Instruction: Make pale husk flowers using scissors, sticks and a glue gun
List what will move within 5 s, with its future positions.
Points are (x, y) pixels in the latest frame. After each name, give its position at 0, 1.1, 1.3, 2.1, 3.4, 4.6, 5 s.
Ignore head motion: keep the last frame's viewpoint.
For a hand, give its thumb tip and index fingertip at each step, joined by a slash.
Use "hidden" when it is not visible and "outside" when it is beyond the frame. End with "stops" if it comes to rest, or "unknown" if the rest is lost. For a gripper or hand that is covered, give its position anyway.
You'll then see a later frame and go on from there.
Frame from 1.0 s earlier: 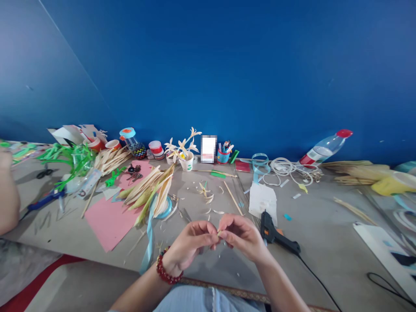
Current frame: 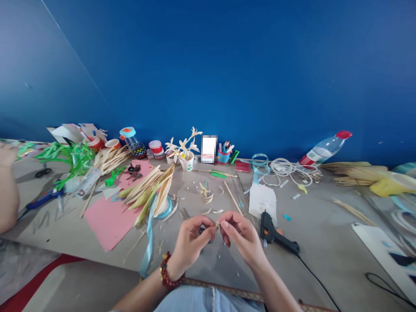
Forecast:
black hot glue gun: (276, 234) (271, 232) (272, 231) (259, 247) (254, 245) stops
small husk flower core on a stem: (217, 226) (219, 224) (218, 223) (222, 218) (223, 222) stops
left hand: (216, 226)/(215, 234) (218, 225)/(217, 229) (218, 224)/(216, 227) (221, 220)/(220, 225) stops
right hand: (222, 220)/(218, 226) (282, 242)/(274, 230) (281, 239)/(277, 232) (252, 255)/(249, 251) (250, 253)/(247, 254) (249, 251)/(250, 257) (249, 251)/(249, 258)

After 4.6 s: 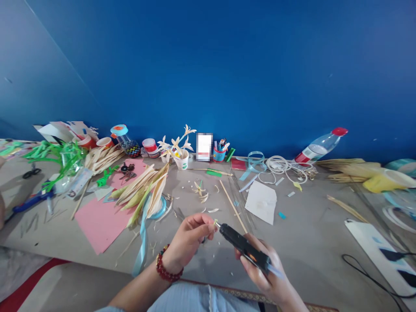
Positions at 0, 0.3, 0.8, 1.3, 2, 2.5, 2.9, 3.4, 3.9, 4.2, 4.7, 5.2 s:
black hot glue gun: (246, 248) (245, 248) (245, 249) (258, 246) (264, 225) stops
small husk flower core on a stem: (216, 223) (215, 223) (215, 224) (213, 224) (212, 226) (213, 228) (212, 232) (214, 236) (216, 234) stops
left hand: (216, 225)/(214, 229) (216, 224)/(214, 229) (215, 225)/(213, 229) (212, 225)/(212, 230) (212, 229)/(209, 232) (212, 228)/(210, 232) (212, 233)/(207, 240) (213, 239)/(212, 245) (216, 236)/(212, 239) (216, 235)/(212, 239) (214, 234)/(214, 240) (214, 235)/(216, 242)
right hand: (242, 252)/(243, 258) (242, 253)/(242, 259) (242, 254)/(241, 259) (250, 251)/(242, 250) (270, 232)/(269, 225) (231, 249)/(226, 247) (235, 227)/(231, 227) (220, 235)/(218, 236) (220, 229)/(220, 235) stops

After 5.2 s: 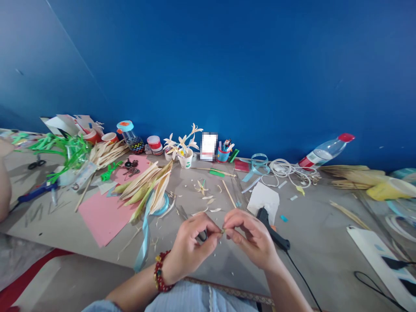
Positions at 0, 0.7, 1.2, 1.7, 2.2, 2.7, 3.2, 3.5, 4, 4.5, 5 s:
small husk flower core on a stem: (222, 231) (220, 228) (215, 227) (196, 221) (190, 220) (195, 218) (210, 219) (214, 219) stops
pale husk petal: (216, 210) (216, 210) (216, 210) (216, 210) (217, 208) (223, 215) (222, 219) (224, 219) (229, 225) (225, 227) (224, 226)
left hand: (219, 233)/(221, 240) (215, 230)/(217, 236) (212, 229)/(211, 236) (193, 221)/(192, 229) (188, 217)/(188, 222) (195, 216)/(194, 222) (209, 220)/(207, 225) (214, 222)/(211, 227) stops
right hand: (228, 229)/(228, 234) (225, 225)/(224, 229) (230, 221)/(227, 223) (225, 213)/(220, 209) (225, 211)/(217, 208) (224, 217)/(224, 219) (226, 222)/(223, 224) (223, 221)/(222, 222) stops

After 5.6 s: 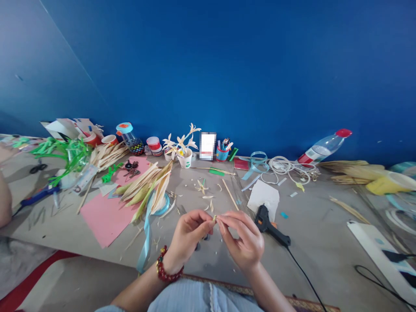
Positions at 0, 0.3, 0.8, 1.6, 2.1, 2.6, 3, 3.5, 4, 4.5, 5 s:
small husk flower core on a stem: (214, 218) (214, 219) (215, 221) (217, 223) (216, 225) (218, 228) (219, 234) (218, 238) (211, 221) (207, 223) (207, 224)
pale husk petal: (222, 222) (221, 221) (221, 222) (224, 223) (223, 229) (226, 233) (227, 244) (227, 248) (209, 219) (203, 216) (201, 217)
left hand: (213, 221)/(212, 226) (213, 221)/(211, 225) (213, 223)/(213, 229) (216, 225)/(215, 231) (214, 226)/(216, 233) (215, 228)/(218, 235) (215, 233)/(221, 240) (214, 236)/(222, 240) (209, 220)/(210, 222) (207, 220)/(209, 224) (207, 223)/(207, 227)
right hand: (223, 221)/(218, 219) (220, 221)/(218, 214) (217, 221)/(216, 217) (221, 222)/(218, 217) (221, 227)/(218, 221) (221, 227)/(218, 225) (222, 232)/(217, 230) (222, 235)/(217, 233) (217, 227)/(215, 220) (210, 228)/(207, 230) (211, 228)/(209, 233)

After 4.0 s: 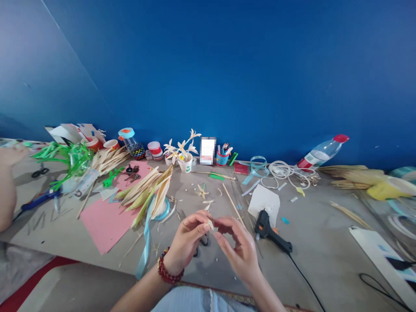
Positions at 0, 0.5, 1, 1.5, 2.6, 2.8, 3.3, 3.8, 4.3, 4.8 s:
small husk flower core on a stem: (211, 226) (208, 228) (207, 229) (208, 230) (210, 225) (211, 224) (209, 221) (186, 214) (186, 223) (188, 222)
pale husk petal: (210, 224) (203, 221) (201, 222) (202, 221) (217, 223) (218, 221) (216, 218) (188, 219) (189, 229) (192, 227)
left hand: (209, 225)/(210, 228) (208, 225)/(209, 229) (207, 228)/(208, 232) (208, 227)/(208, 232) (205, 228)/(209, 230) (206, 226)/(211, 229) (204, 222)/(208, 225) (185, 217)/(186, 218) (183, 224)/(186, 227) (186, 223)/(188, 225)
right hand: (218, 233)/(216, 225) (211, 234)/(207, 235) (212, 233)/(210, 238) (212, 233)/(209, 237) (214, 229)/(213, 231) (214, 227)/(212, 229) (212, 226)/(211, 226) (221, 222)/(218, 223) (210, 216)/(206, 216) (214, 213)/(210, 215)

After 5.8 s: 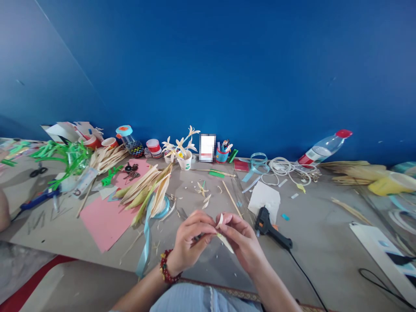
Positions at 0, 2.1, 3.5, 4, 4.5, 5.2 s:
black hot glue gun: (270, 228) (276, 268) hidden hidden hidden (243, 234)
small husk flower core on a stem: (218, 234) (225, 241) (232, 259) (231, 258) (229, 256) (214, 235)
pale husk petal: (226, 243) (232, 248) (235, 266) (235, 265) (232, 260) hidden
left hand: (213, 233)/(220, 235) (217, 239)/(226, 238) (224, 256)/(225, 258) (225, 257)/(224, 258) (222, 252)/(222, 254) (210, 235)/(212, 232)
right hand: (221, 225)/(223, 227) (265, 269)/(258, 256) unknown

